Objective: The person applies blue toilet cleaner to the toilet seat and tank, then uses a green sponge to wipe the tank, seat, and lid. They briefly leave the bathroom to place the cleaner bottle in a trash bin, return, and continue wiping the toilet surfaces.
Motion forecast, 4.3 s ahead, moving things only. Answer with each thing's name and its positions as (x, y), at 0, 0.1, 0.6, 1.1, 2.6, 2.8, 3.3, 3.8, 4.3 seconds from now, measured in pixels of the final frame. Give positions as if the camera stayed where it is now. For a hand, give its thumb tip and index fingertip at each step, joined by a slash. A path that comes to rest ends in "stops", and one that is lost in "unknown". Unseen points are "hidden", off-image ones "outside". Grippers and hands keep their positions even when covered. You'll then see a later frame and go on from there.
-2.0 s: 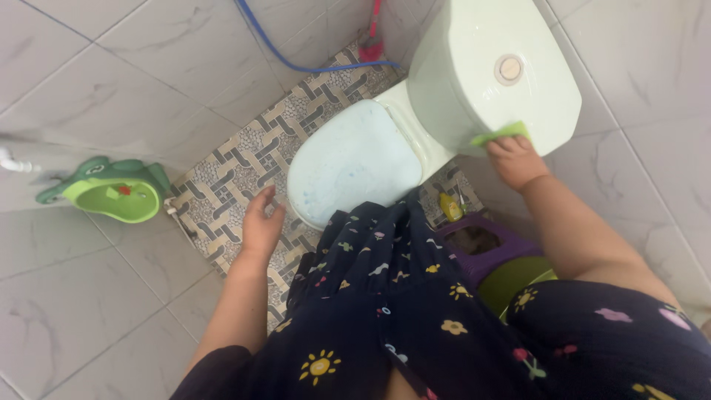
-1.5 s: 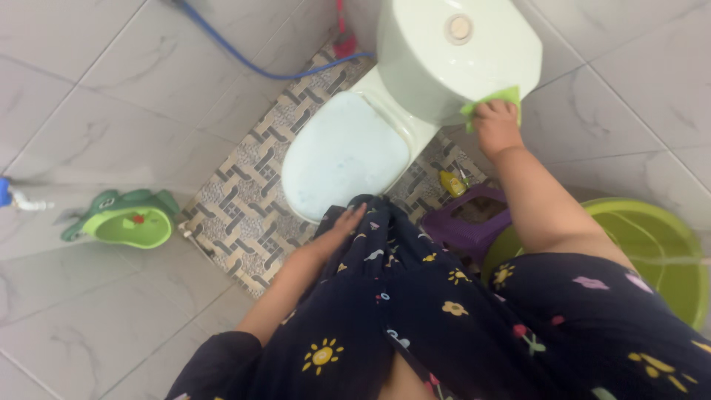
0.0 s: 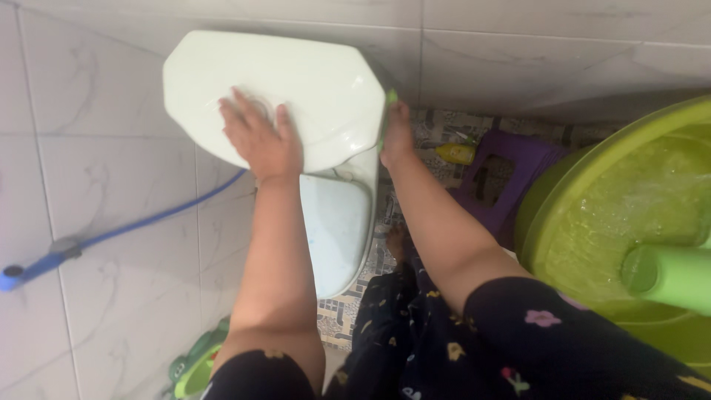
green sponge: (389, 109) (386, 88) (370, 70) (360, 69) (379, 153) (389, 106) (386, 113) (380, 128) (374, 147)
left hand: (280, 107)/(229, 90) (275, 109)/(225, 97) (277, 111)/(241, 95) (279, 111)/(245, 95) (279, 112)/(244, 97) (280, 111)/(245, 96) (278, 109)/(240, 96) (282, 106)/(241, 93) (287, 106)/(255, 95)
right hand: (395, 93)/(387, 88) (391, 93)/(384, 87) (381, 83)/(376, 83) (377, 75)/(366, 70) (389, 141)/(387, 130) (394, 109)/(381, 104) (391, 125)/(388, 116) (400, 112)/(395, 105) (365, 150)/(378, 137)

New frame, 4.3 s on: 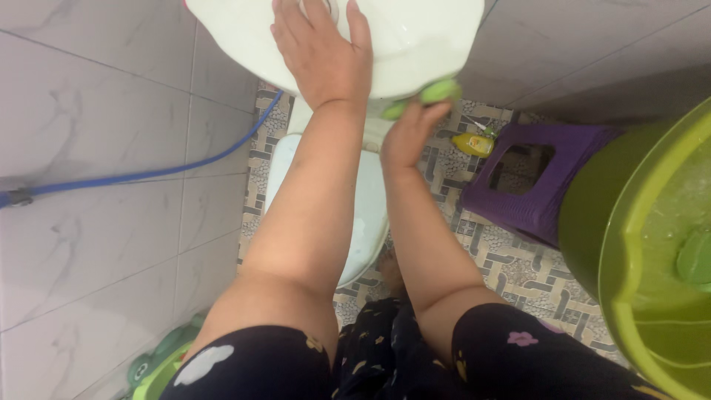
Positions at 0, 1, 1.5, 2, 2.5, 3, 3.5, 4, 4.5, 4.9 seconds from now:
green sponge: (428, 97) (413, 103) (413, 104) (427, 98) (381, 108) (377, 106) (360, 107) (287, 61) (317, 78) (298, 15)
right hand: (416, 99)/(432, 86) (400, 111)/(404, 100) (413, 105)/(412, 100) (417, 105)/(406, 106) (397, 128)/(375, 119) (386, 126)/(375, 120) (363, 125)/(342, 109) (308, 88)/(289, 68) (323, 88)/(312, 74) (310, 64)/(293, 42)

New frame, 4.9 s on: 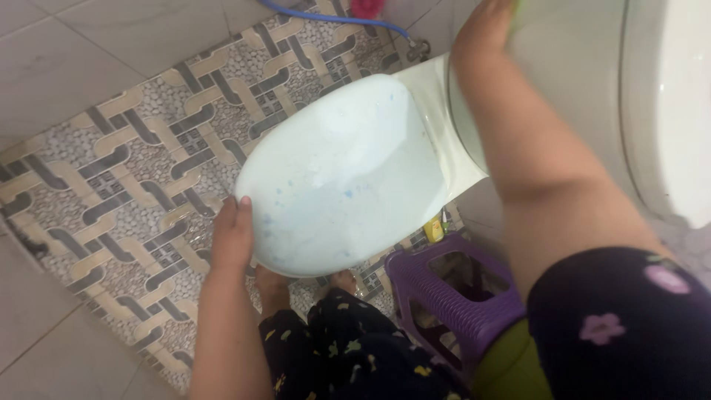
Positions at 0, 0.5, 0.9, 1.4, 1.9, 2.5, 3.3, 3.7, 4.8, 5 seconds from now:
green sponge: (511, 11) (502, 9) (525, 54) (512, 162) (508, 182) (454, 176) (448, 158) (413, 202) (389, 101) (302, 101)
left hand: (246, 199)/(239, 196) (265, 198)/(233, 196) (252, 198)/(235, 192) (236, 200)/(236, 196) (230, 192)/(235, 189) (245, 196)/(243, 192) (245, 194)/(248, 186) (238, 199)/(242, 192) stops
right hand: (461, 51)/(471, 19) (479, 31)/outside (497, 101)/(503, 74) (500, 180)/(492, 156) (494, 194)/(486, 175) (447, 191)/(443, 175) (449, 174)/(444, 161) (414, 215)/(412, 197) (380, 119)/(386, 92) (318, 115)/(310, 96)

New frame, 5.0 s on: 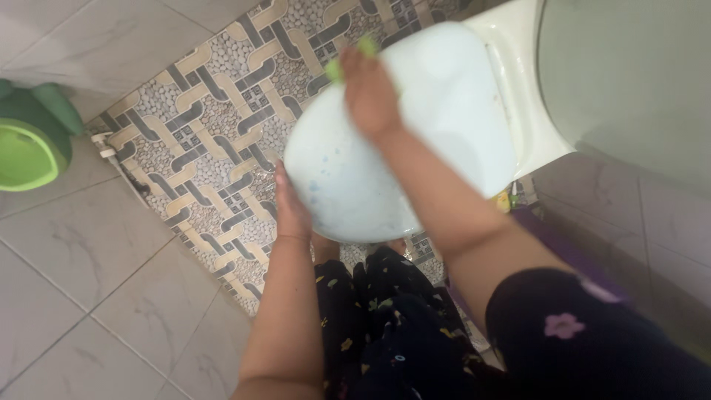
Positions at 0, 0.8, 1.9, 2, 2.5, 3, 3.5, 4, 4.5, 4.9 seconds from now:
green sponge: (351, 60) (387, 81) (300, 131) (293, 168) (324, 164) (381, 164) (411, 177) (493, 191) (510, 106) (513, 121)
left hand: (277, 167)/(281, 156) (270, 170)/(282, 156) (220, 195)/(260, 168) (222, 192)/(244, 171) (285, 162)/(287, 155) (296, 172)/(283, 151) (300, 149)/(299, 116) (295, 178)/(301, 107) (295, 178)/(301, 103) (299, 174)/(301, 102)
right hand: (368, 76)/(361, 53) (375, 116)/(375, 82) (300, 162)/(285, 140) (300, 196)/(284, 180) (332, 195)/(320, 168) (372, 200)/(372, 170) (405, 198)/(418, 177) (475, 196)/(501, 194) (510, 128)/(507, 108) (514, 142)/(507, 131)

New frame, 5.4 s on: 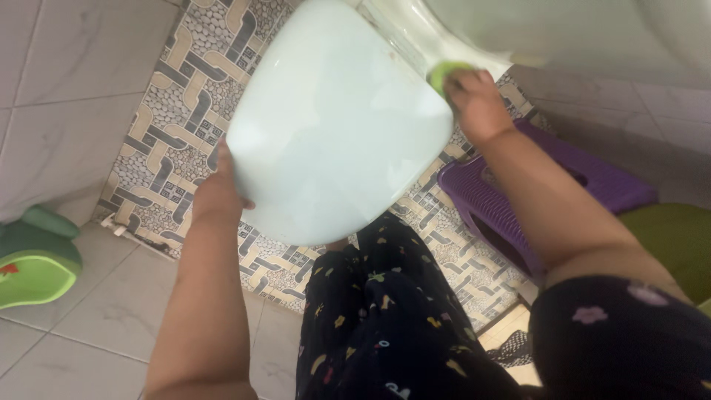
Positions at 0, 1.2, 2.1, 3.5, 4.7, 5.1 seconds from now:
green sponge: (448, 76) (450, 67) outside outside outside outside
left hand: (244, 208)/(218, 137) (318, 151)/(272, 63) (316, 149)/(269, 62) (321, 152)/(269, 66) stops
right hand: (461, 97)/(445, 84) (446, 84)/(437, 68) outside outside (404, 28)/(375, 8) (401, 34)/(371, 11)

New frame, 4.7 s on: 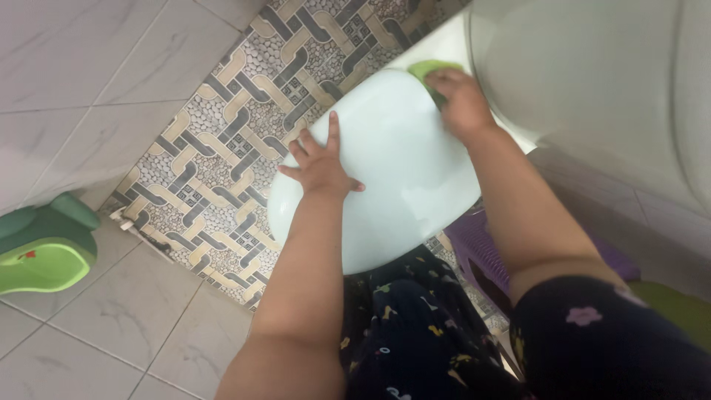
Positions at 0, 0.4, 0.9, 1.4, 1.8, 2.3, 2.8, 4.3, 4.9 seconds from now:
green sponge: (433, 72) (428, 65) (442, 81) (440, 84) (444, 102) (493, 145) (424, 66) (493, 145) (487, 123)
left hand: (366, 192)/(335, 111) (364, 192)/(332, 113) (366, 192)/(330, 110) (364, 190)/(327, 110) (364, 191)/(326, 109) (362, 190)/(324, 108) (364, 191)/(325, 109) (265, 175)/(270, 184) (264, 202)/(262, 203)
right hand: (454, 100)/(432, 79) (448, 103)/(427, 80) (456, 121)/(436, 100) (452, 116)/(439, 86) (458, 120)/(448, 98) (495, 160)/(492, 136) (432, 88)/(420, 75) (479, 178)/(488, 158) (482, 138)/(476, 115)

